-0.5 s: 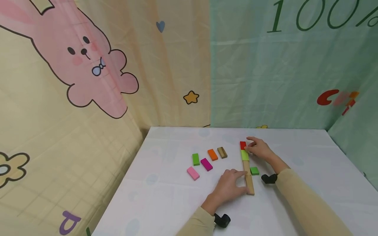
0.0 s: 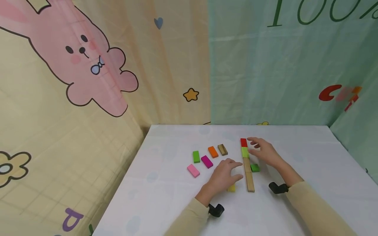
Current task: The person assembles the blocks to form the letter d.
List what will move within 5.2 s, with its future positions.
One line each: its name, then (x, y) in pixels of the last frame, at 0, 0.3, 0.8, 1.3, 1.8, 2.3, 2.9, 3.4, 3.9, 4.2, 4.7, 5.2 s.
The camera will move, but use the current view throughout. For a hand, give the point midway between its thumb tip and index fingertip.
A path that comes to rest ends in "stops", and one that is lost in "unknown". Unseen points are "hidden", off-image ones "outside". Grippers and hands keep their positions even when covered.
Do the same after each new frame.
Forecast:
short brown wooden block: (223, 149) (223, 149) (223, 149) (223, 150) (224, 150) (224, 151) (224, 152) (224, 152) (225, 151) (226, 151) (228, 152) (232, 154)
left hand: (242, 172) (236, 164) (225, 154) (224, 151) (222, 151) (223, 152) (225, 153) (226, 153) (226, 153) (227, 154) (229, 155) (234, 157)
right hand: (247, 145) (249, 151) (249, 165) (249, 172) (248, 175) stops

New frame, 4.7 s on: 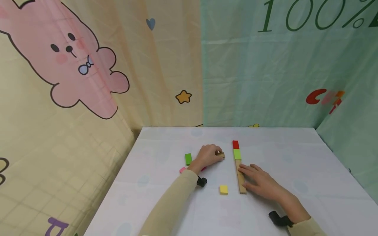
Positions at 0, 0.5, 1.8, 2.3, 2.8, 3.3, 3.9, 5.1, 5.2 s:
short brown wooden block: (220, 154) (225, 156) (230, 157) stops
left hand: (222, 157) (226, 159) (232, 160) (232, 160) (232, 160) (232, 160) (227, 157) (209, 153) (208, 153)

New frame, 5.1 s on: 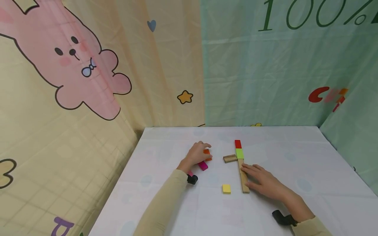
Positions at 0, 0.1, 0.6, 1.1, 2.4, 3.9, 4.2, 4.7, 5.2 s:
orange block: (207, 154) (207, 154) (208, 154) (208, 154) (210, 155) (213, 158) (214, 158) (216, 160) (218, 161)
left hand: (211, 153) (210, 153) (209, 154) (209, 155) (208, 152) (211, 158) (212, 159) (214, 162) (216, 164)

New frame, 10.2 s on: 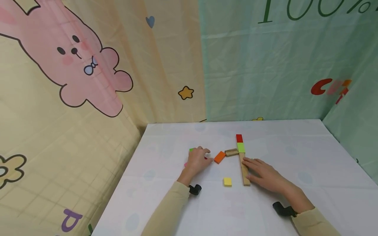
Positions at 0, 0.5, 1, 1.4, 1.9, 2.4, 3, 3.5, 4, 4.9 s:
left hand: (211, 157) (209, 159) (206, 160) (207, 164) (207, 164) (207, 165) (212, 165) (213, 165) (213, 164) (215, 160)

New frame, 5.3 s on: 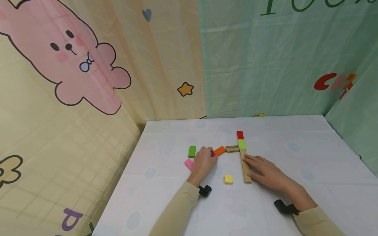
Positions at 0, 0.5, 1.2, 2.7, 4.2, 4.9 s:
left hand: (214, 155) (214, 157) (214, 156) (188, 158) (191, 165) (192, 164)

